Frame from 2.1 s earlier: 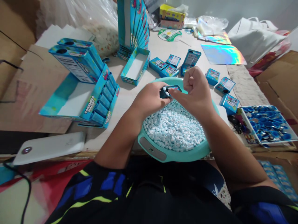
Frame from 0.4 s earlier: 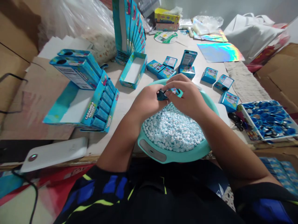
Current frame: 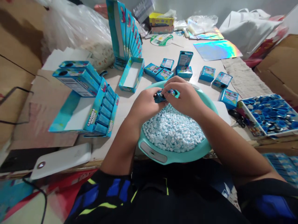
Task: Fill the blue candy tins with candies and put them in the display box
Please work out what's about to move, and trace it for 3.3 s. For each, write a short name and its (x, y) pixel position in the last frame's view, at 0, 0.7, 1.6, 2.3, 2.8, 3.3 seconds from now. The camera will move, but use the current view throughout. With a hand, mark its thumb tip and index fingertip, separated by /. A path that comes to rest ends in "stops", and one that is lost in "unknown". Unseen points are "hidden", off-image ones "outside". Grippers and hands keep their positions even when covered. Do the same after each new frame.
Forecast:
blue candy tin: (167, 95) (213, 65) (238, 103) (238, 103) (238, 103) (252, 68)
left hand: (168, 102)/(169, 96) (169, 91)/(164, 81) (201, 118)/(201, 111) (191, 123)/(191, 114) (186, 122)/(186, 118) (201, 54)/(198, 66)
right hand: (166, 95)/(161, 95) (210, 74)/(213, 62) (242, 116)/(244, 113) (249, 118)/(247, 115) (238, 112)/(253, 103) (236, 72)/(254, 62)

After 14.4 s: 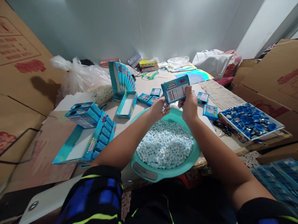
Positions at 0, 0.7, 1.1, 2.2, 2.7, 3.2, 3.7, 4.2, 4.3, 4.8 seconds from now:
blue candy tin: (176, 89) (177, 89) (178, 89) hidden (214, 114) (213, 117) stops

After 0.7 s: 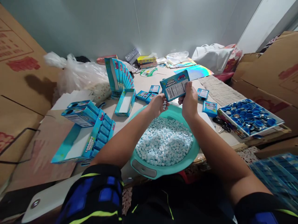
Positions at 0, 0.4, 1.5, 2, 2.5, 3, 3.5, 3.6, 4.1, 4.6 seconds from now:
blue candy tin: (175, 86) (176, 86) hidden (213, 110) (212, 113) stops

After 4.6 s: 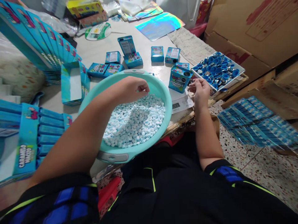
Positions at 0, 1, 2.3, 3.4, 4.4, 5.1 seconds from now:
blue candy tin: (180, 79) (180, 79) (180, 79) (180, 79) (180, 79) (168, 76)
left hand: (146, 93)/(148, 94) (158, 97)/(157, 96) (145, 110)/(143, 114) (143, 109)/(146, 104) (142, 110)/(144, 108) (147, 91)/(153, 48)
right hand: (196, 77)/(194, 81) (162, 94)/(160, 95) (142, 108)/(142, 110) (202, 81)/(200, 80) (197, 85)/(196, 82) unknown

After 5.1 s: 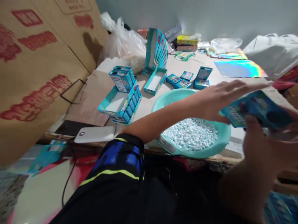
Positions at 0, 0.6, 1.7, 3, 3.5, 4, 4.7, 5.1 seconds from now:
blue candy tin: (255, 111) (116, 76) (115, 89) (114, 79) stops
left hand: (226, 112)/(261, 88) (122, 75)/(112, 63) (125, 94)/(108, 80) (127, 102)/(128, 94) (119, 104)/(121, 95) (124, 104)/(124, 104) (181, 130)/(181, 126) (184, 126)/(183, 123)

